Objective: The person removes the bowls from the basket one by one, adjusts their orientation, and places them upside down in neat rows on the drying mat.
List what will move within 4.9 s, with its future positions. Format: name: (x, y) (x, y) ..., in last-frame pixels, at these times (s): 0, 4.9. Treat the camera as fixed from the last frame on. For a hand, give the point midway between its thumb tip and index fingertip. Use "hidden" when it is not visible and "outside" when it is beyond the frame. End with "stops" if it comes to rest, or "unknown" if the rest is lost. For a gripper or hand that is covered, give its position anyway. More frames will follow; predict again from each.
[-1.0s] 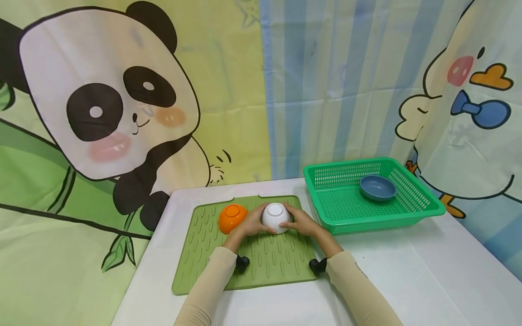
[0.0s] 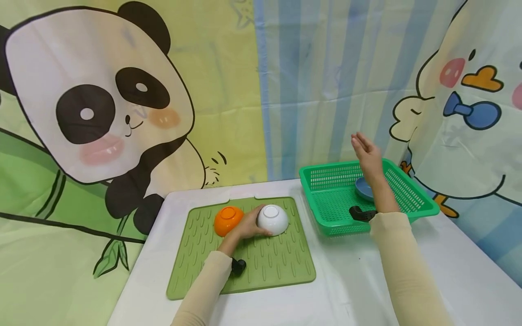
left hand: (267, 219) (277, 201)

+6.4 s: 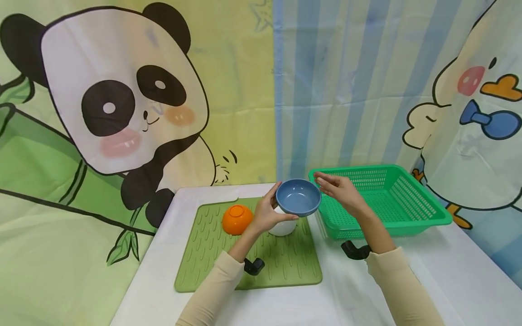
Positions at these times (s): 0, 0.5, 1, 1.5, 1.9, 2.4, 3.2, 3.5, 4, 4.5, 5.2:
blue bowl: (298, 197) (298, 199) (295, 202) (293, 204) (295, 210) (294, 213) (288, 211) (286, 209) (287, 215) (268, 228) (237, 253)
left hand: (287, 199) (286, 200) (283, 202) (278, 208) (282, 219) (282, 218) (276, 219) (274, 217) (275, 220) (256, 231) (227, 255)
right hand: (314, 180) (310, 199) (306, 202) (308, 199) (307, 206) (304, 210) (308, 197) (305, 214) (299, 220) (277, 229) (245, 252)

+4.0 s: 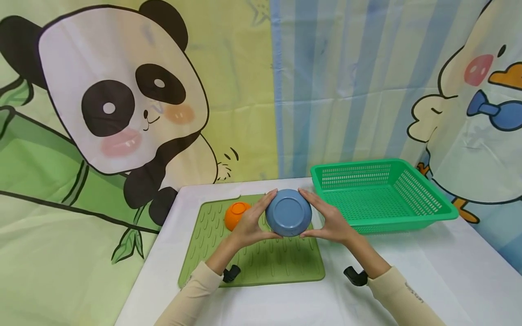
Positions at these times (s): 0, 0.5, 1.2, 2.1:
blue bowl: (288, 213) (269, 225) (239, 251) (240, 256)
left hand: (276, 218) (257, 228) (229, 253) (231, 258)
right hand: (300, 217) (278, 227) (247, 249) (248, 255)

